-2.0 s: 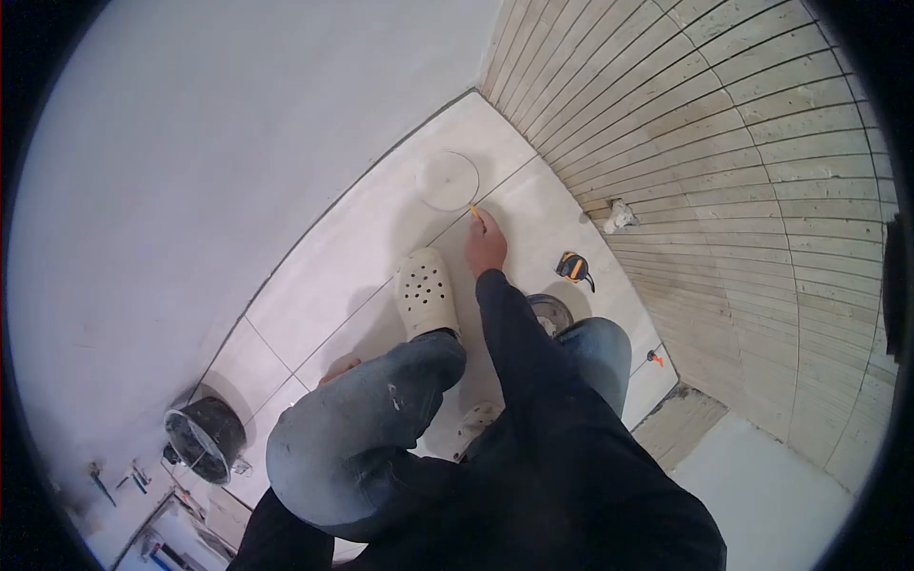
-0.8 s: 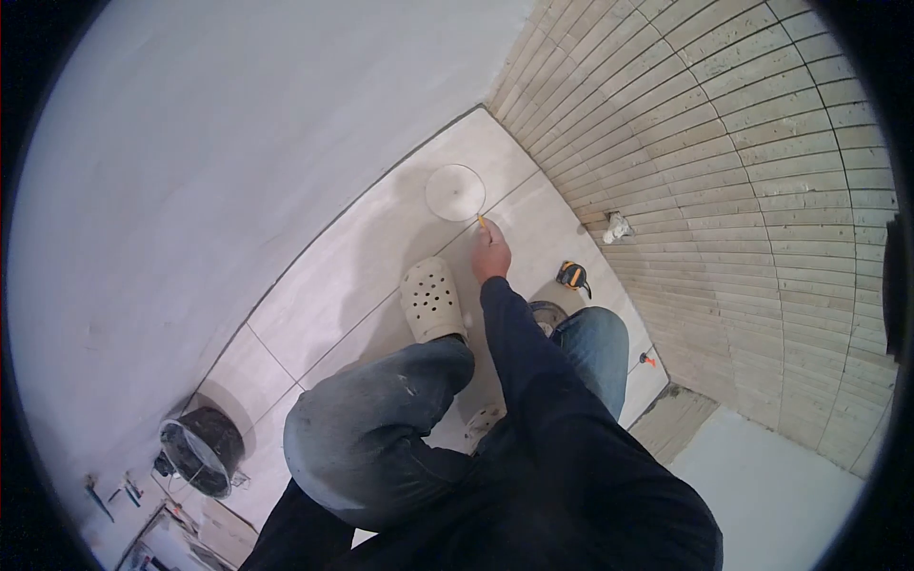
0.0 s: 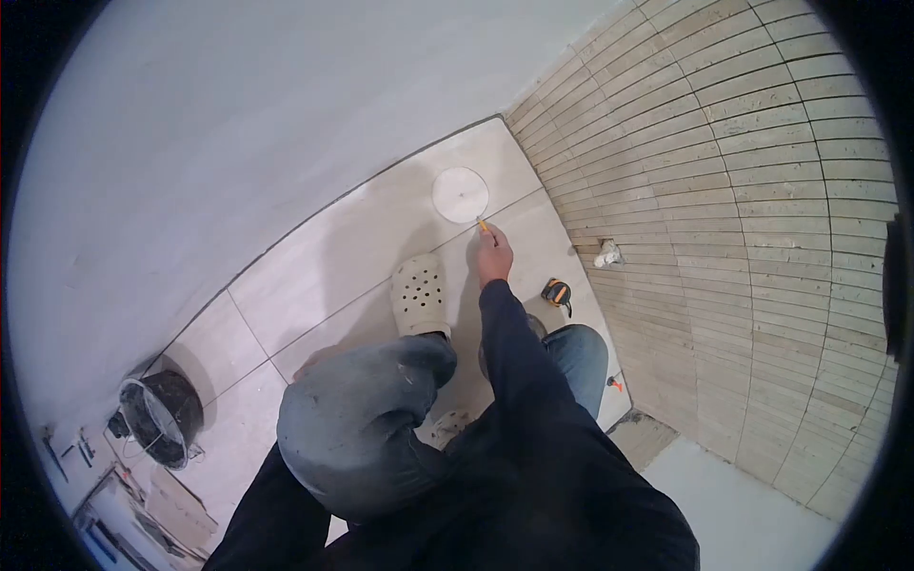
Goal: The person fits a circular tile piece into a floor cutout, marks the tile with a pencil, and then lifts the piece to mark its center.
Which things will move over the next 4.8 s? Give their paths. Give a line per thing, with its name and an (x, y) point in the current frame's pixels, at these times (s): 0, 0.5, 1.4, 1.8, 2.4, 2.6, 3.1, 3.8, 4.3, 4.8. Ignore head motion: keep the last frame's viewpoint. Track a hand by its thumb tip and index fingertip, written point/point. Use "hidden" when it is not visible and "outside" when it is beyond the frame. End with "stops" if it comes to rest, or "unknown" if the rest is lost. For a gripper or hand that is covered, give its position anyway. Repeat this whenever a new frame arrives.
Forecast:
yellow pencil: (487, 230) (485, 230) (473, 213) (447, 188) (445, 175) (442, 176) (448, 183) stops
left hand: (437, 395)/(420, 360) (439, 396)/(404, 343) (343, 357)/(301, 374) (343, 361)/(295, 374) (343, 359)/(296, 380) (344, 359)/(294, 380) (345, 359)/(296, 376) (341, 361)/(304, 377) (341, 360)/(306, 377) (341, 359)/(292, 384)
right hand: (488, 231)/(487, 226) (487, 232)/(484, 226) (472, 214)/(472, 209) (446, 189)/(446, 188) (445, 175)/(445, 173) (441, 175)/(441, 174) (449, 180)/(447, 180) stops

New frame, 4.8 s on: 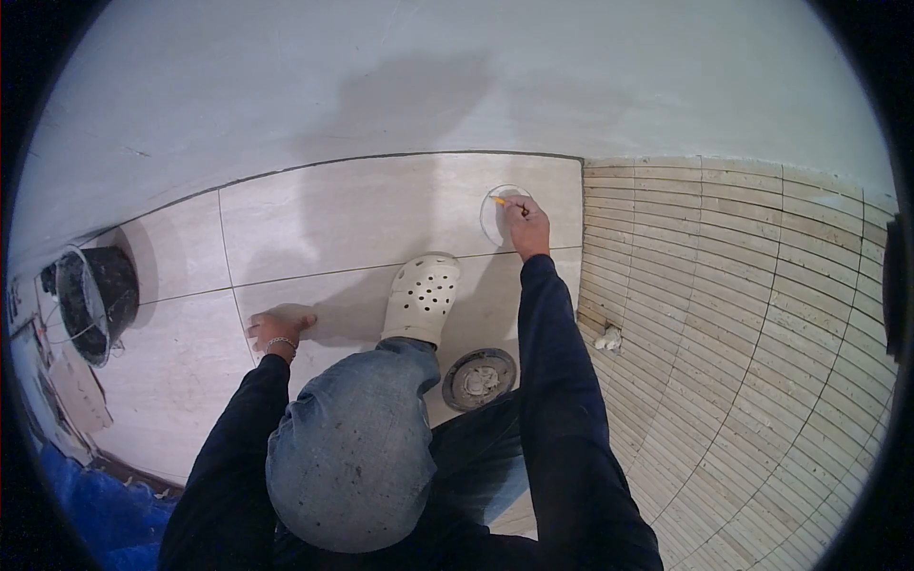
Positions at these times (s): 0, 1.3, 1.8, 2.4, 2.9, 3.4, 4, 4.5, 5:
yellow pencil: (508, 203) (587, 373) (590, 384) (580, 401) (574, 415) (554, 284) (543, 247) stops
left hand: (309, 320)/(247, 323) (314, 319)/(276, 314) (311, 314)/(276, 311) (435, 204)/(432, 188) (487, 185)/(484, 169) (492, 295)/(497, 284) stops
right hand: (510, 205)/(506, 203) (588, 376)/(585, 372) (588, 383)/(590, 372) (588, 402)/(583, 394) (576, 411)/(571, 407) (558, 281)/(552, 279) (546, 244)/(539, 243) stops

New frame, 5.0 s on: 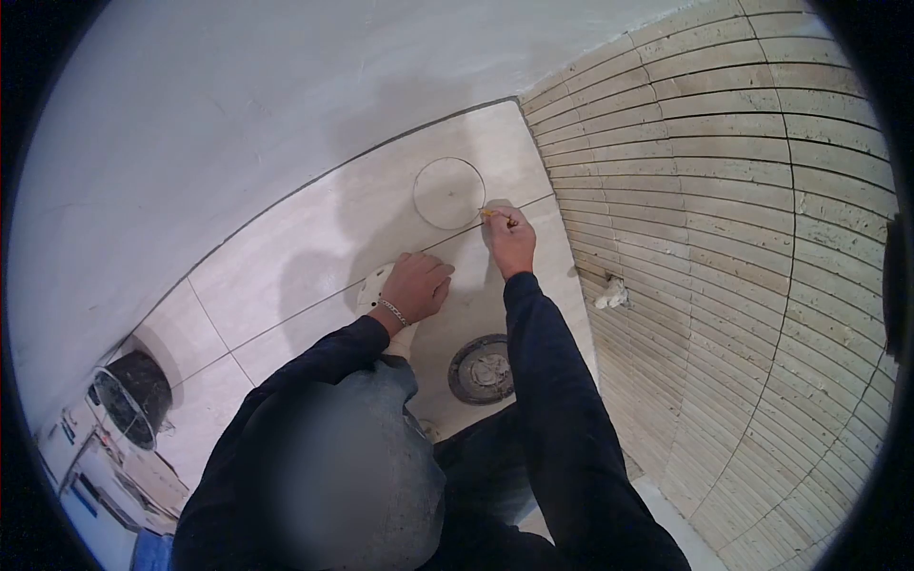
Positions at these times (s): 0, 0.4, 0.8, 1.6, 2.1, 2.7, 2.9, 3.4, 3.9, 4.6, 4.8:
round white tile disc: (448, 193) (448, 193) (448, 193) (448, 193) (448, 193) (448, 193) (448, 193) (449, 193) (473, 224) outside outside
yellow pencil: (493, 214) (495, 222) (483, 230) (478, 217) (436, 182) (483, 209) (524, 276) (539, 322) (552, 308) outside outside
left hand: (446, 283)/(450, 272) (446, 282)/(449, 271) (444, 283)/(449, 271) (443, 282)/(447, 273) (441, 282)/(444, 272) (442, 264)/(441, 254) (410, 212)/(404, 203) (423, 198)/(418, 186) (424, 240)/(419, 208) outside unknown
right hand: (495, 213)/(490, 212) (497, 221)/(492, 220) (484, 229)/(479, 228) (479, 214)/(476, 211) (431, 181)/(429, 177) (487, 210)/(483, 205) (526, 272)/(519, 267) (533, 319)/(532, 308) (540, 298)/(523, 300) outside outside

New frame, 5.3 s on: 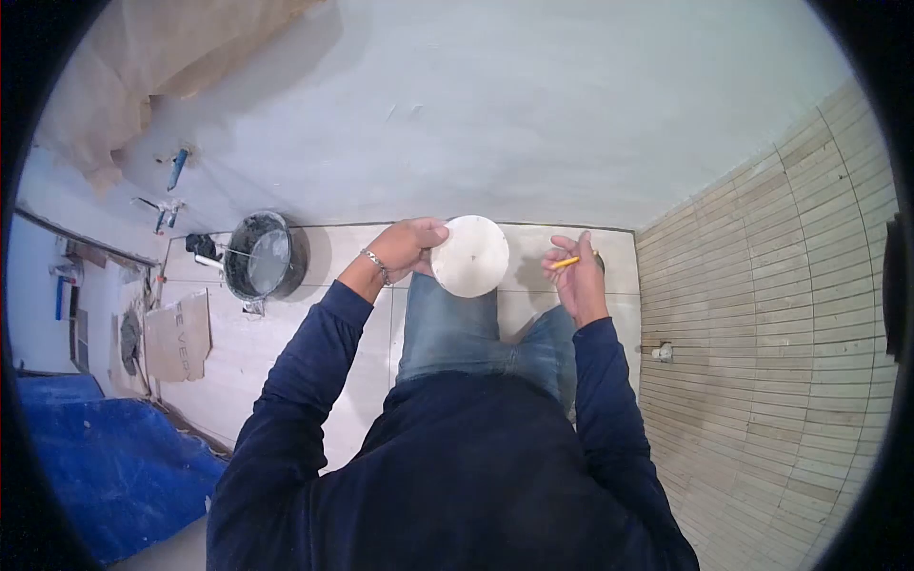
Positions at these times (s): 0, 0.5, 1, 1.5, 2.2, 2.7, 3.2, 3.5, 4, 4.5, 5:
round white tile disc: (470, 256) (445, 256) (438, 256) (437, 258) (435, 259) (433, 261) (430, 262) (427, 262) (423, 264) stops
yellow pencil: (563, 263) (525, 239) (505, 232) (501, 228) (501, 234) (498, 238) (494, 238) (493, 242) (490, 245) stops
left hand: (448, 230)/(455, 239) (414, 242)/(427, 244) (405, 242)/(416, 244) (404, 245)/(416, 246) (404, 248)/(415, 248) (401, 252)/(412, 251) (397, 256)/(408, 253) (395, 257)/(407, 255) (391, 262)/(403, 258) (389, 268)/(401, 264) (387, 275)/(397, 268)
right hand: (584, 232)/(557, 242) (504, 239)/(501, 237) (484, 235)/(482, 237) (481, 233)/(477, 237) (481, 240)/(479, 244) (478, 242)/(475, 244) (473, 242)/(471, 244) (472, 246)/(470, 248) (469, 250)/(468, 252) (466, 253)/(466, 255) (462, 252)/(461, 254)

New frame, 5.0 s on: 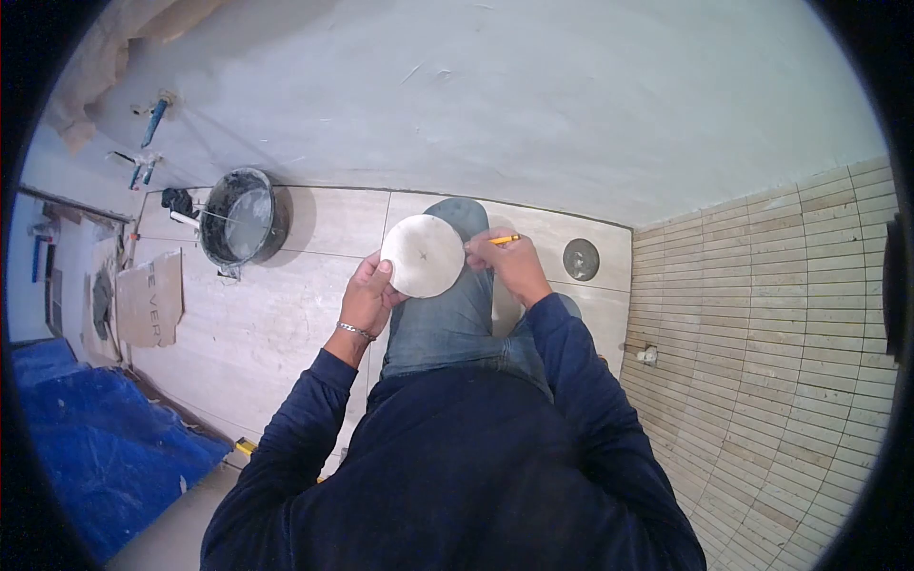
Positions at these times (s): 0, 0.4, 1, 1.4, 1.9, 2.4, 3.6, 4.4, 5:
left hand: (387, 259)/(396, 250) (386, 259)/(396, 250) (387, 272)/(391, 262) (392, 281)/(390, 268) (395, 286)/(393, 271) (399, 289)/(394, 274) (397, 295)/(391, 274) (401, 293)/(392, 272) (413, 289)/(405, 255)

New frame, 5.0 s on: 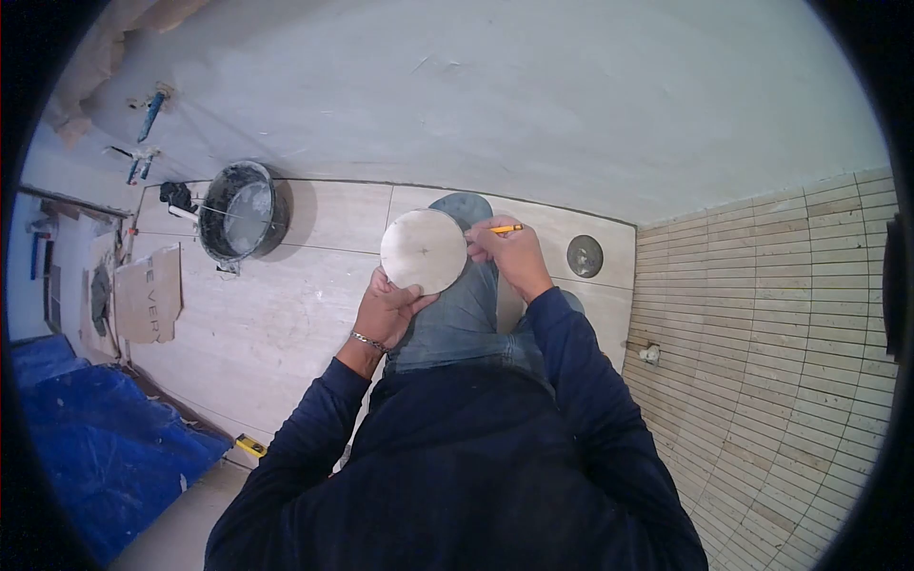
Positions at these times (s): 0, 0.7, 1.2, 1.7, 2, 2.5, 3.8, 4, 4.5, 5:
yellow pencil: (501, 228) (499, 248) (497, 250) (492, 254) (493, 252) (491, 258) (491, 206) (492, 202) (477, 198) (475, 196)
right hand: (474, 231)/(473, 233) (471, 249)/(471, 249) (470, 251)/(469, 252) (465, 256)/(465, 256) (465, 254)/(463, 254) (464, 260)/(461, 260) (464, 215)/(465, 217) (463, 210)/(463, 212) (451, 213)/(452, 213) (453, 206)/(452, 208)

